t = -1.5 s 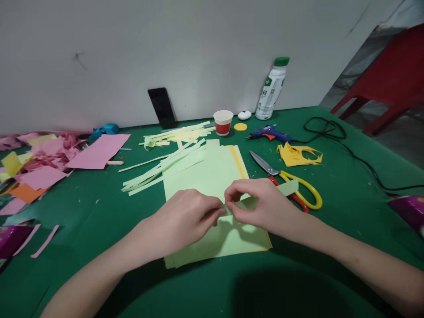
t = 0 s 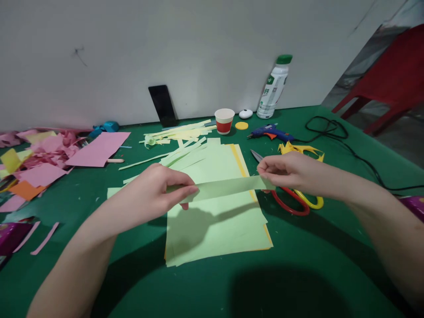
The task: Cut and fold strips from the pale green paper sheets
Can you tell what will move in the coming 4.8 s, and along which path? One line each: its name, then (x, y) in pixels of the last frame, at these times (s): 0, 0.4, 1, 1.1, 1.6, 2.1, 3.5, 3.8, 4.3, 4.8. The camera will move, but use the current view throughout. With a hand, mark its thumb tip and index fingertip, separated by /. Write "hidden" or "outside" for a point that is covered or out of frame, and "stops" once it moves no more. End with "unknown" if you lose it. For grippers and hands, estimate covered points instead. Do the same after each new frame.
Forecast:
wide folded pale green paper strip: (197, 191) (201, 188) (235, 206) (232, 204) (201, 191) (210, 192) (251, 172) (251, 189) (232, 161) (231, 184)
left hand: (200, 191)/(191, 205) (208, 188)/(204, 201) (233, 207)/(225, 218) (231, 205)/(223, 216) (213, 190)/(206, 202) (216, 191)/(213, 199) (171, 154)/(171, 157) (225, 205)/(235, 172) (223, 177)/(222, 184) (222, 193)/(208, 203)
right hand: (262, 178)/(271, 184) (274, 154)/(276, 160) (238, 203)/(237, 209) (241, 200)/(240, 206) (261, 163)/(265, 166) (253, 177)/(251, 176) (263, 174)/(274, 187) (255, 193)/(275, 202) (245, 178)/(237, 167) (255, 154)/(279, 172)

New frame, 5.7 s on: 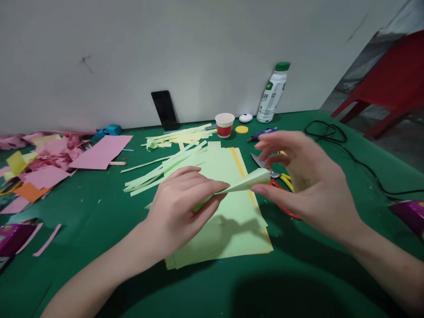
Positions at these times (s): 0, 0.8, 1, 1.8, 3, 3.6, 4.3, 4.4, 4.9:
wide folded pale green paper strip: (212, 193) (221, 173) (219, 182) (263, 185) (277, 180) (255, 186) (226, 186) (222, 185) (203, 182)
left hand: (222, 195)/(230, 195) (205, 183)/(201, 203) (208, 188)/(204, 207) (189, 170)/(187, 178) (195, 171)/(197, 175) (223, 191)/(225, 194) (211, 187)/(215, 193) (207, 185)/(210, 192) (194, 179)/(195, 188)
right hand: (251, 183)/(256, 159) (292, 136)/(289, 139) (280, 142)/(269, 130) (256, 180)/(260, 190) (255, 172)/(254, 183) (238, 185)/(232, 189) (259, 181)/(256, 188) (267, 179)/(264, 186) (278, 176)/(271, 169)

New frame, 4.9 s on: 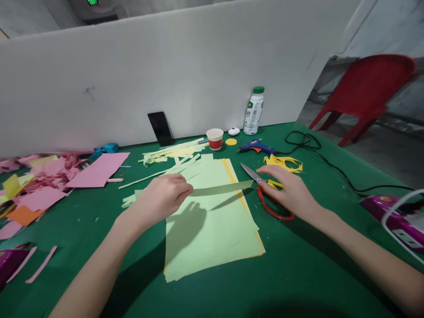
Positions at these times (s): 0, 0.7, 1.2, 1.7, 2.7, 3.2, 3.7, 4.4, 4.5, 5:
wide folded pale green paper strip: (197, 192) (193, 185) (192, 193) (193, 191) (191, 187) stops
scissors with red and yellow handles: (267, 186) (267, 186) (268, 187) (273, 185) (265, 220) stops
left hand: (189, 189)/(191, 198) (226, 199)/(230, 225) (217, 201)/(224, 195) (217, 199)/(218, 194) (205, 187)/(208, 186) (205, 187)/(207, 194) (206, 187)/(210, 186) (205, 187)/(209, 184) (205, 187)/(209, 185) (205, 188)/(207, 191)
right hand: (261, 182)/(256, 176) (217, 190)/(217, 200) (274, 195)/(270, 182) (273, 189)/(270, 176) (279, 238)/(255, 242) (275, 230)/(246, 225) (276, 231)/(248, 226) stops

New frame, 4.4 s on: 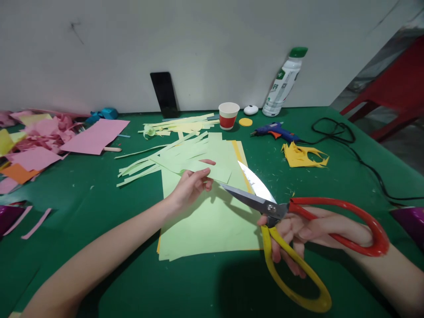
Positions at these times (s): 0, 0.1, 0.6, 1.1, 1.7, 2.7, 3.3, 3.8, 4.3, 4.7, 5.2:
wide folded pale green paper strip: (193, 167) (193, 167) (193, 168) (193, 167) (192, 167) (197, 182) (201, 186) (202, 185) (202, 184) (208, 171) (208, 178)
scissors with red and yellow handles: (284, 216) (283, 216) (283, 217) (284, 217) (286, 220) (276, 221) (271, 225) (272, 226) (271, 227) (276, 218) (276, 228)
left hand: (210, 170)/(215, 167) (210, 169)/(215, 168) (211, 171)/(212, 175) (210, 169)/(213, 168) (209, 168)/(212, 167) (226, 188)/(227, 188) (239, 201)/(236, 198) (235, 199)/(230, 202) (234, 198)/(229, 196) (233, 214)/(222, 210) (215, 195)/(220, 179)
right hand: (296, 237)/(258, 223) (296, 237)/(260, 223) (295, 236)/(259, 225) (296, 235)/(262, 230) (299, 239)/(278, 251) (286, 234)/(246, 221) (278, 238)/(243, 225) (273, 236)/(243, 224) (265, 233)/(244, 228) (275, 238)/(279, 259) (289, 260)/(243, 225)

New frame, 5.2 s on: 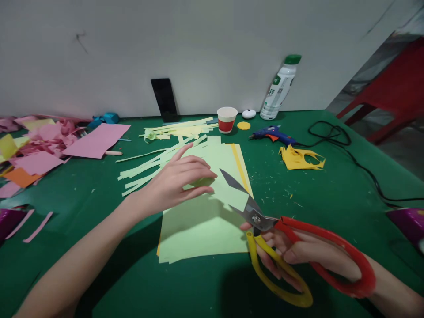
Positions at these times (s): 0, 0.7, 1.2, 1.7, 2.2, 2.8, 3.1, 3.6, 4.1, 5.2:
wide folded pale green paper strip: (207, 181) (187, 154) (70, 99) (197, 197) (252, 216) stops
scissors with red and yellow handles: (272, 229) (282, 189) (286, 174) stops
bunch of thin pale green paper strips: hidden (142, 199) (142, 199) (142, 199) (170, 194) (175, 186) (178, 187) (170, 171) (177, 185) (167, 153)
left hand: (213, 197)/(218, 182) (182, 159)/(186, 140) (101, 108)/(95, 103) (189, 150)/(195, 146) (179, 197)/(176, 189) (179, 191)/(179, 184) (186, 190)/(182, 182) (175, 180)/(170, 177) (185, 190)/(175, 188) (176, 151)/(165, 153)

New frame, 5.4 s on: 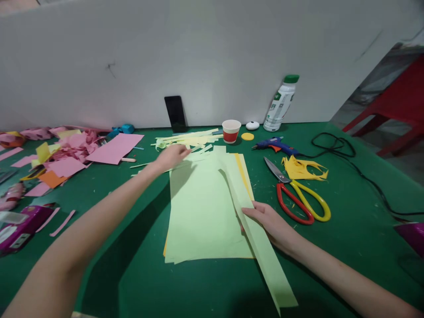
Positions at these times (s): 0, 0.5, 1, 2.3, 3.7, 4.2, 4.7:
wide folded pale green paper strip: (253, 225) (228, 230) (231, 228) (228, 229) (229, 213) (226, 209) (225, 204)
left hand: (196, 153)/(192, 163) (219, 187)/(204, 197) (218, 188)/(207, 206) (219, 188)/(208, 201) (222, 197)/(213, 209) (221, 191)/(212, 206) (221, 189)/(212, 205)
right hand: (238, 208)/(235, 212) (224, 198)/(229, 207) (225, 189)/(236, 199) (226, 186)/(234, 199) (228, 186)/(239, 199) (229, 185)/(236, 198) (230, 185)/(234, 197)

